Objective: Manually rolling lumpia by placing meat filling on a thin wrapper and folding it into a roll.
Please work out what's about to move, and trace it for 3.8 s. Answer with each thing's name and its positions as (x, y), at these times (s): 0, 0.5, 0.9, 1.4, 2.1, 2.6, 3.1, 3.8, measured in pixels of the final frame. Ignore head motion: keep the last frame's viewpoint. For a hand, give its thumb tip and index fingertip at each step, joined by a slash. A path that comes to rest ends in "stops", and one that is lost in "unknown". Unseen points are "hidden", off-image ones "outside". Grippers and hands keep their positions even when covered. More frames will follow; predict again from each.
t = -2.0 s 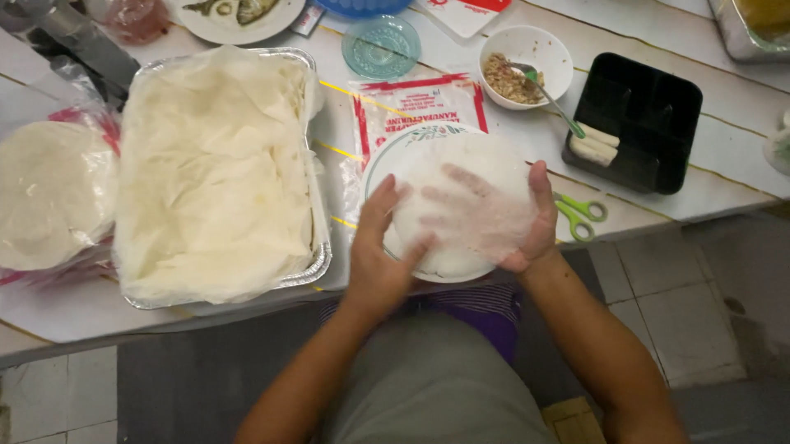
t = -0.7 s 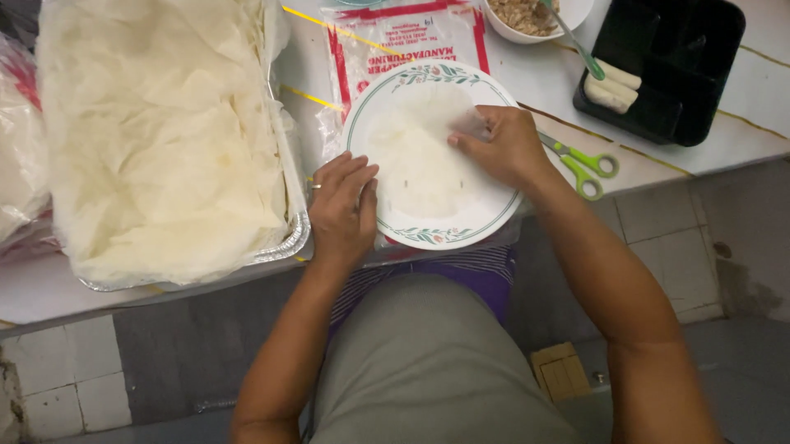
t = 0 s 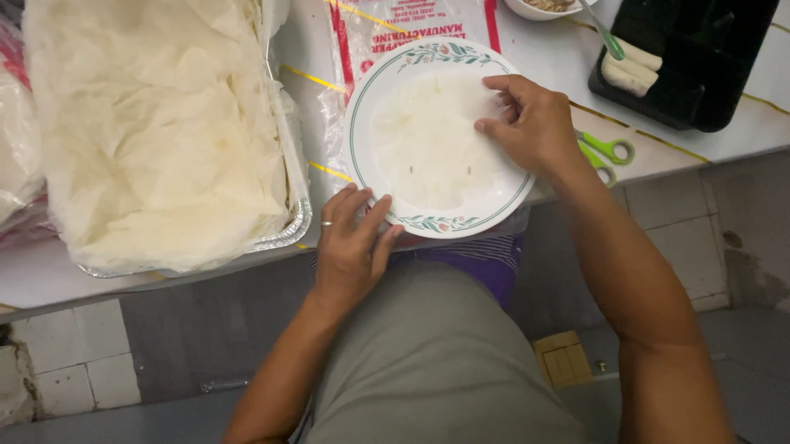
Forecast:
left hand: (398, 224)/(387, 202) (407, 229)/(387, 197) (390, 227)/(363, 198) (444, 250)/(433, 224) (455, 244)/(434, 209) (450, 241)/(434, 209) (448, 240)/(434, 209) (443, 248)/(434, 212)
right hand: (481, 123)/(486, 83) (478, 126)/(483, 86) (479, 126)/(483, 87) (476, 127)/(484, 83) (479, 117)/(488, 72) (516, 93)/(526, 58) (501, 113)/(499, 97) (510, 123)/(509, 109)

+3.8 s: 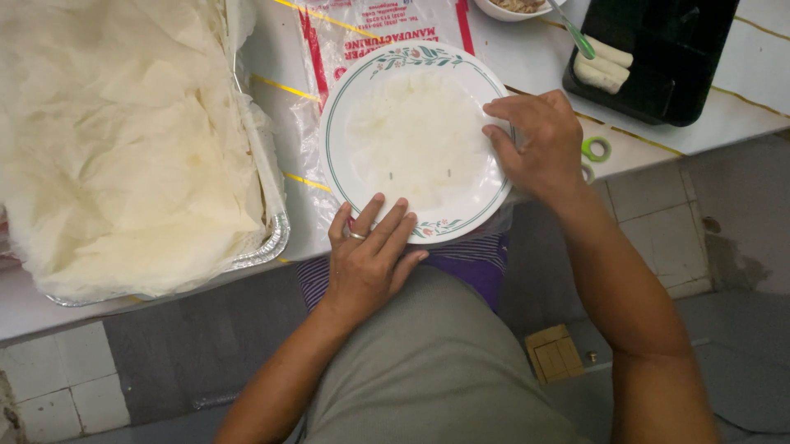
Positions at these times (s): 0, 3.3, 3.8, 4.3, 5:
metal fork with green handle: (565, 19) hidden hidden outside outside
left hand: (425, 253)/(414, 218) (399, 225)/(388, 211) (398, 224)/(386, 208) stops

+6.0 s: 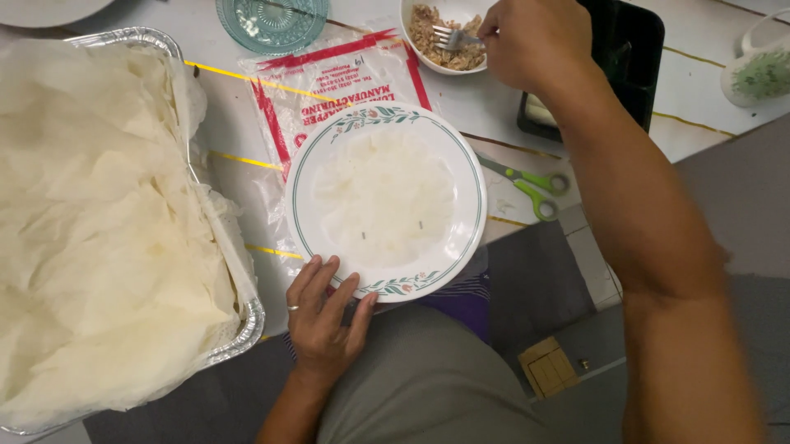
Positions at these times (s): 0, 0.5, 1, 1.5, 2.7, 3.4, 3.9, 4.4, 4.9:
metal fork with green handle: (486, 39) (487, 42) (507, 35) (487, 24) (463, 161) (448, 227) (455, 239) (462, 247) (478, 240)
forkful of meat filling: hidden hidden hidden (435, 26) (400, 155) (387, 230) stops
left hand: (371, 289)/(355, 280) (372, 290)/(356, 278) (371, 289)/(358, 279) (371, 287)/(355, 276) (347, 296)/(338, 283) (386, 250)/(372, 228) (401, 248)/(402, 226) (405, 236)/(406, 233) (395, 254)/(390, 223)
right hand: (502, 38)/(483, 42) (491, 44)/(480, 46) (522, 36)/(504, 37) (509, 28)/(486, 32) (481, 169)/(463, 158) (466, 230)/(451, 224) (472, 243)/(457, 239) (481, 254)/(465, 246) (496, 249)/(485, 243)

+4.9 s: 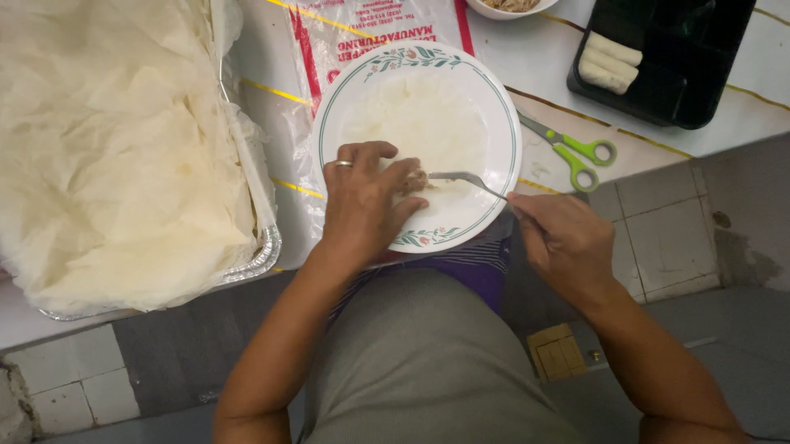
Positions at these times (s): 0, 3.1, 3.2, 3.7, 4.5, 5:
metal fork with green handle: (504, 197) outside outside outside stops
left hand: (414, 203)/(413, 169) (406, 193)/(395, 157) (406, 192)/(395, 156) (409, 195)/(397, 158) outside outside
right hand: (521, 209)/(511, 201) outside outside outside outside outside

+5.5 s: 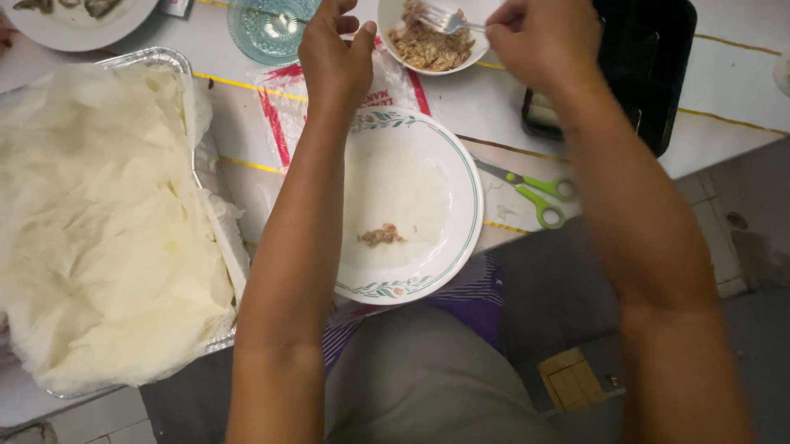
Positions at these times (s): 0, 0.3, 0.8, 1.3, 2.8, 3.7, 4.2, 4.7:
metal fork with green handle: (486, 28) (511, 24) (507, 21) (509, 29) (522, 43) (525, 39) (534, 30) (511, 50)
left hand: (369, 25)/(355, 6) (361, 29)/(352, 10) (366, 40)/(358, 14) (416, 28)/(392, 5) (427, 37)/(440, 21) (425, 38)/(425, 22) (416, 41)/(423, 20) (415, 42)/(427, 23)
right hand: (499, 30)/(490, 30) (525, 28)/(520, 31) (521, 23)/(521, 28) (519, 31)/(520, 35) (538, 47)/(533, 42) (539, 39)/(535, 42) (543, 32)/(542, 33) (523, 48)/(520, 50)

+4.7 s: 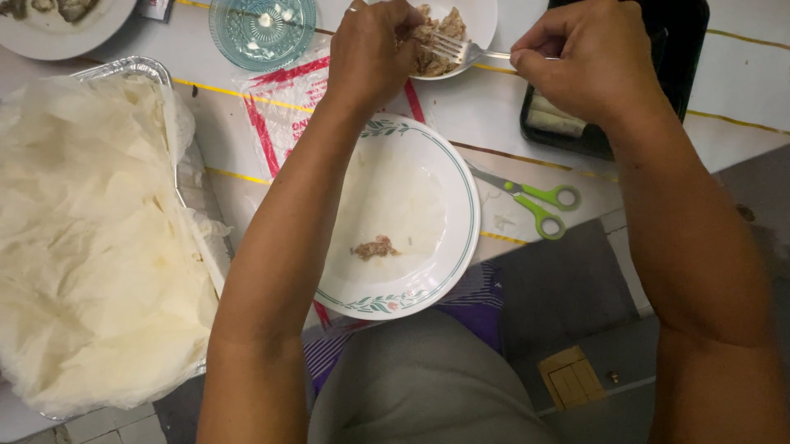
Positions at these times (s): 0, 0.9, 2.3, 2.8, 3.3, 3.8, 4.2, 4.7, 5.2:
thin round lumpia wrapper: (385, 216) (385, 216) (385, 216) (385, 216) (385, 216) (385, 216) (367, 211) (368, 205) (368, 202)
metal fork with green handle: (507, 55) (506, 53) (504, 58) (518, 59) (531, 59) hidden hidden hidden hidden
pinch of meat filling: hidden (412, 30) (416, 20) (412, 120) (393, 244) (388, 252) (380, 258) (374, 254) hidden
left hand: (405, 45)/(417, 25) (398, 40)/(422, 21) (414, 22)/(409, 5) (404, 113)/(406, 109) (384, 242)/(385, 247) (382, 259)/(383, 239) (351, 271)/(354, 246) (345, 259)/(338, 236) (354, 247)/(348, 230)

